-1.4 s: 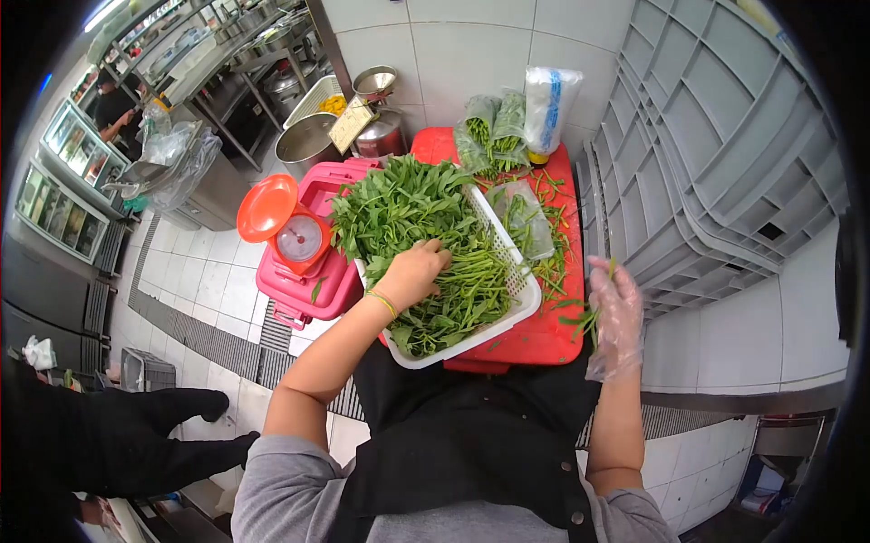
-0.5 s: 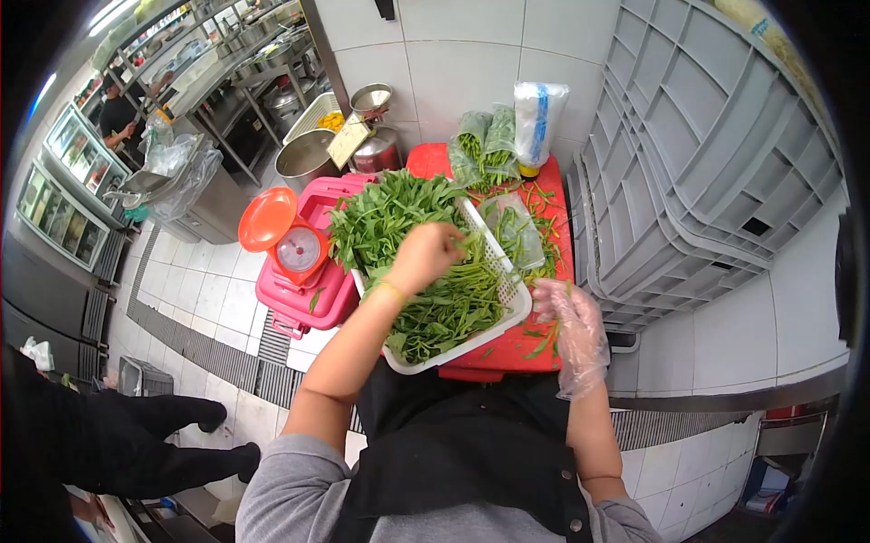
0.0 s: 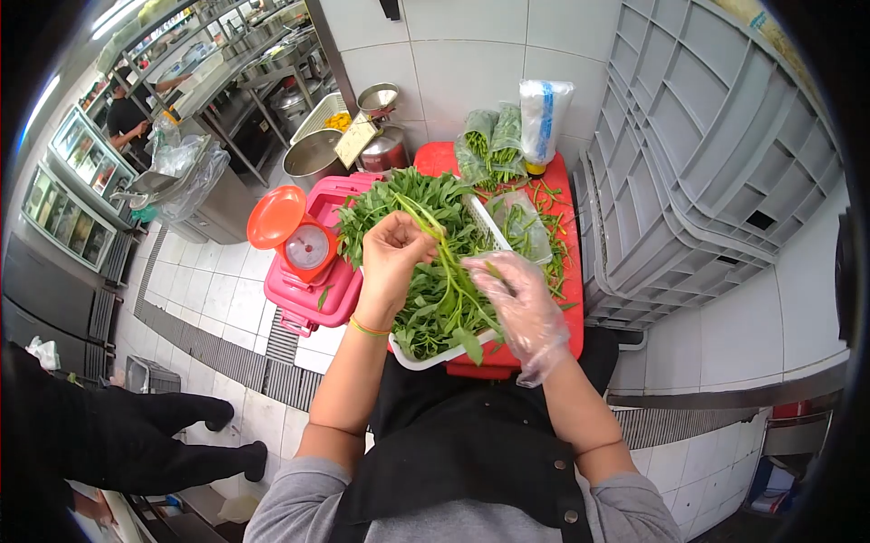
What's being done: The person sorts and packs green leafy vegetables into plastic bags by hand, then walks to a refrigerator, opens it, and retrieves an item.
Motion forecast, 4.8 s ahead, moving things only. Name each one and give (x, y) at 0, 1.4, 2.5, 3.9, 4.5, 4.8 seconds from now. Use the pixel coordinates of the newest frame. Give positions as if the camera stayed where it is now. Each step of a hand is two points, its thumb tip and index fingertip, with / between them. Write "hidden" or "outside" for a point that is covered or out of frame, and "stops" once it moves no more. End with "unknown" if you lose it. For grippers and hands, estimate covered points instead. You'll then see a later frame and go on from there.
bunch of leafy green stalks: (498, 282) (560, 293) (558, 298) (520, 275) (562, 293) (574, 311)
left hand: (433, 232)/(423, 228) (495, 304)/(498, 292) (422, 174)/(419, 164) (442, 261)/(433, 252) (443, 237)/(442, 235) (444, 243)/(438, 238)
right hand: (479, 275)/(473, 265) (588, 252)/(584, 260) (560, 263)/(554, 261) (545, 235)/(544, 240) (604, 257)/(587, 257) (587, 279)/(577, 265)

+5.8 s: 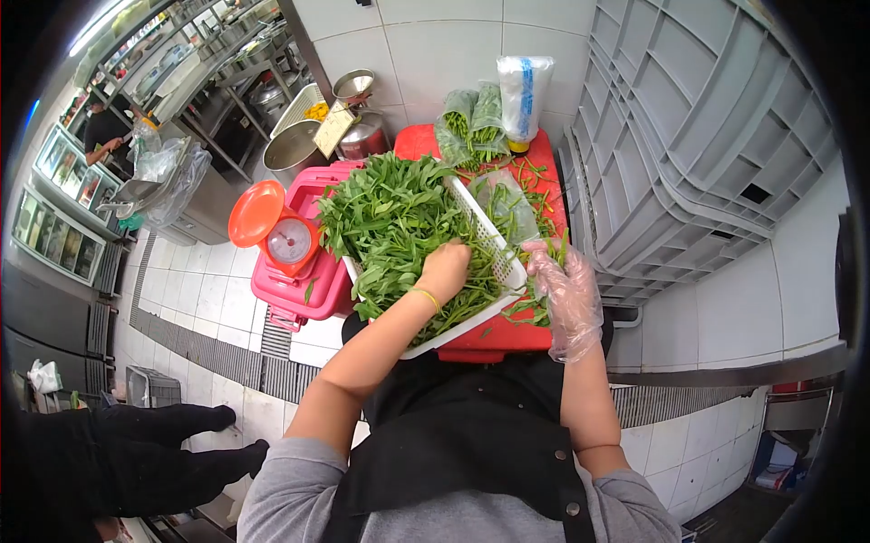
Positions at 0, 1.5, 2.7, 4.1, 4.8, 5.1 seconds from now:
bunch of leafy green stalks: (546, 282) (478, 251) (490, 268) (544, 277) (502, 282) (537, 269)
left hand: (465, 268)/(462, 263) (436, 243)/(427, 227) (432, 216)/(420, 215) (456, 234)/(442, 240) (470, 284)/(467, 278) (404, 243)/(407, 235)
right hand: (537, 255)/(528, 248) (451, 246)/(454, 236) (462, 257)/(458, 251) (530, 249)/(567, 201) (488, 251)/(487, 254) (548, 231)/(538, 236)

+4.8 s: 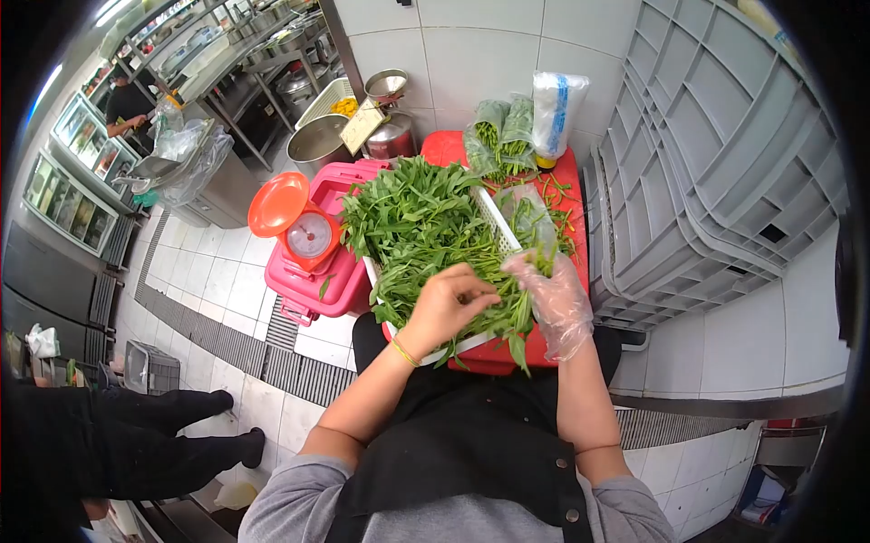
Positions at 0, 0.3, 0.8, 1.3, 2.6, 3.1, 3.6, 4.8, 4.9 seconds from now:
bunch of leafy green stalks: (525, 299) (561, 289) (553, 309) (520, 306) (508, 306) (594, 305) (573, 313) (522, 334) (514, 337)
left hand: (494, 299)/(491, 292) (429, 250)/(432, 242) (414, 250)/(412, 245) (459, 287)/(458, 279) (484, 277)/(487, 268) (481, 308)/(491, 287) (516, 306)/(515, 286) (487, 380)/(489, 302) (494, 380)/(497, 306)
right hand: (514, 268)/(513, 270) (574, 254)/(564, 257) (544, 263)/(539, 259) (515, 267)/(509, 241) (507, 273)/(499, 277) (623, 273)/(617, 259) (594, 278)/(585, 269) (507, 348)/(504, 337) (495, 358)/(492, 348)

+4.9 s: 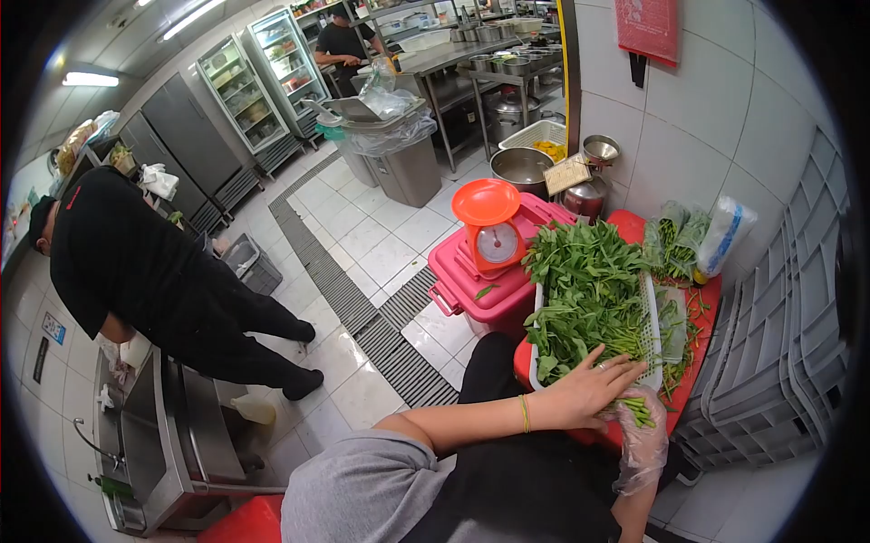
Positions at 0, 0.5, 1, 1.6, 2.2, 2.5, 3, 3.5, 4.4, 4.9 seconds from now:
bunch of leafy green stalks: (628, 405) (615, 384) (498, 208) (482, 212) (481, 228) (481, 228) hidden hidden hidden hidden
left hand: (604, 428)/(645, 364) (600, 380)/(609, 364) (516, 204)/(510, 201) (492, 205)/(478, 174) (349, 484)/(341, 492) (288, 371)/(289, 378) (277, 279)/(277, 292) (258, 229)/(258, 240) (256, 175)/(255, 184) (268, 118)/(265, 122)
right hand: (621, 407)/(624, 396) (626, 396)/(638, 370) (654, 364)/(659, 348) (675, 402)/(680, 387) (603, 444)/(621, 451) (474, 324)/(487, 352) (414, 210)/(427, 219) (334, 160)/(337, 162) (283, 135)/(286, 138) (311, 129)/(314, 131)

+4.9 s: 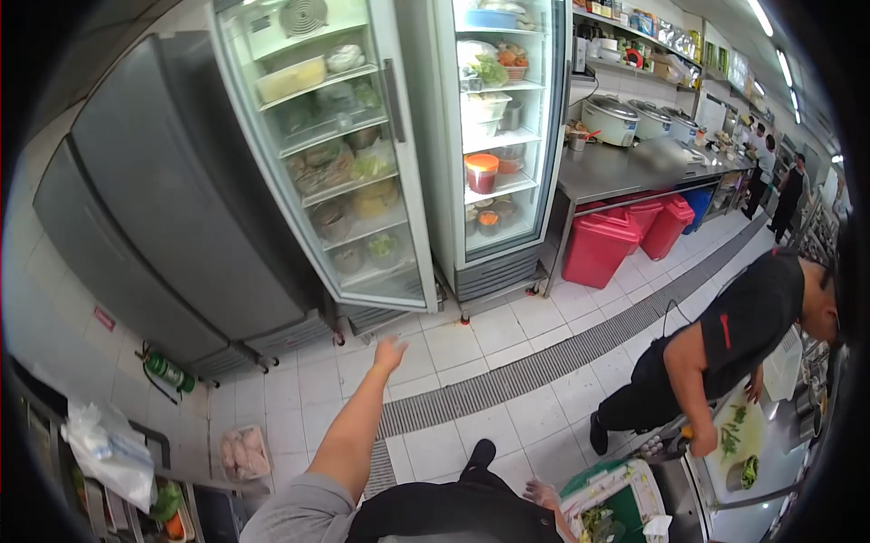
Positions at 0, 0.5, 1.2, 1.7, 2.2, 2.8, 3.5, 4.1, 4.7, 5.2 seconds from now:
glass refrigerator door: (340, 163) (336, 140) (340, 124) (481, 44) (481, 44) hidden hidden hidden hidden hidden
glass refrigerator door: (500, 133) (500, 133) (500, 133) (500, 133) (468, 70) (492, 84) (519, 30) stops
left hand: (408, 343)/(395, 336) (445, 209)/(405, 195) (427, 181)/(405, 170) (575, 91)/(561, 79) (574, 90)/(572, 91) (608, 138)/(587, 122) (582, 79)/(577, 72) (524, 11)/(521, 9) outside (531, 2)/outside
right hand: (524, 495)/(526, 487) (561, 405)/(563, 407) (583, 297)/(584, 302) (628, 166)/(628, 169) (588, 61)/(588, 59) (578, 20)/(578, 14) (554, 45)/(561, 32) (576, 72)/(576, 58) (571, 81)/(569, 69) (569, 82)/(566, 70)

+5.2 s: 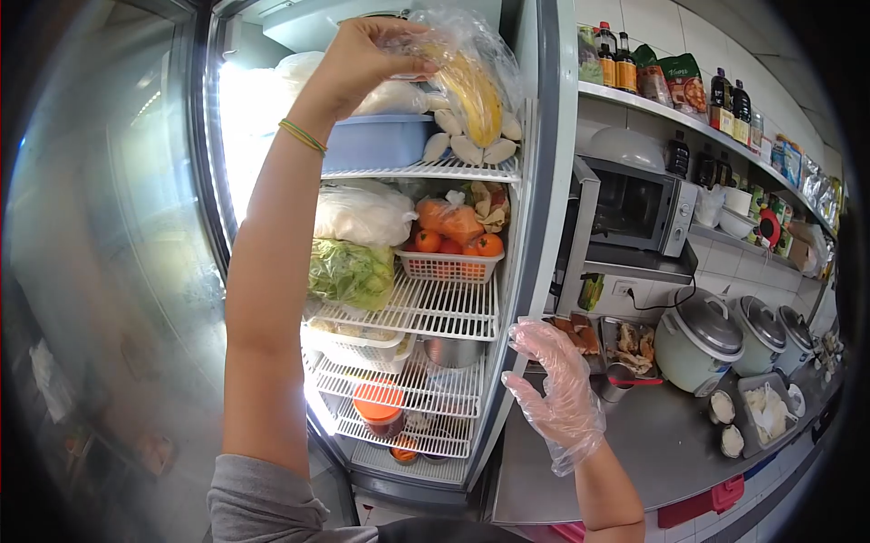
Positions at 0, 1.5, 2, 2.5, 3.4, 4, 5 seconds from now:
left hand: (429, 66)/(430, 38) (577, 390)/(572, 370) outside/(578, 540) outside (757, 493)/(753, 495) (814, 425)/(812, 426) unknown
right hand: (509, 380)/(521, 335) outside outside unknown

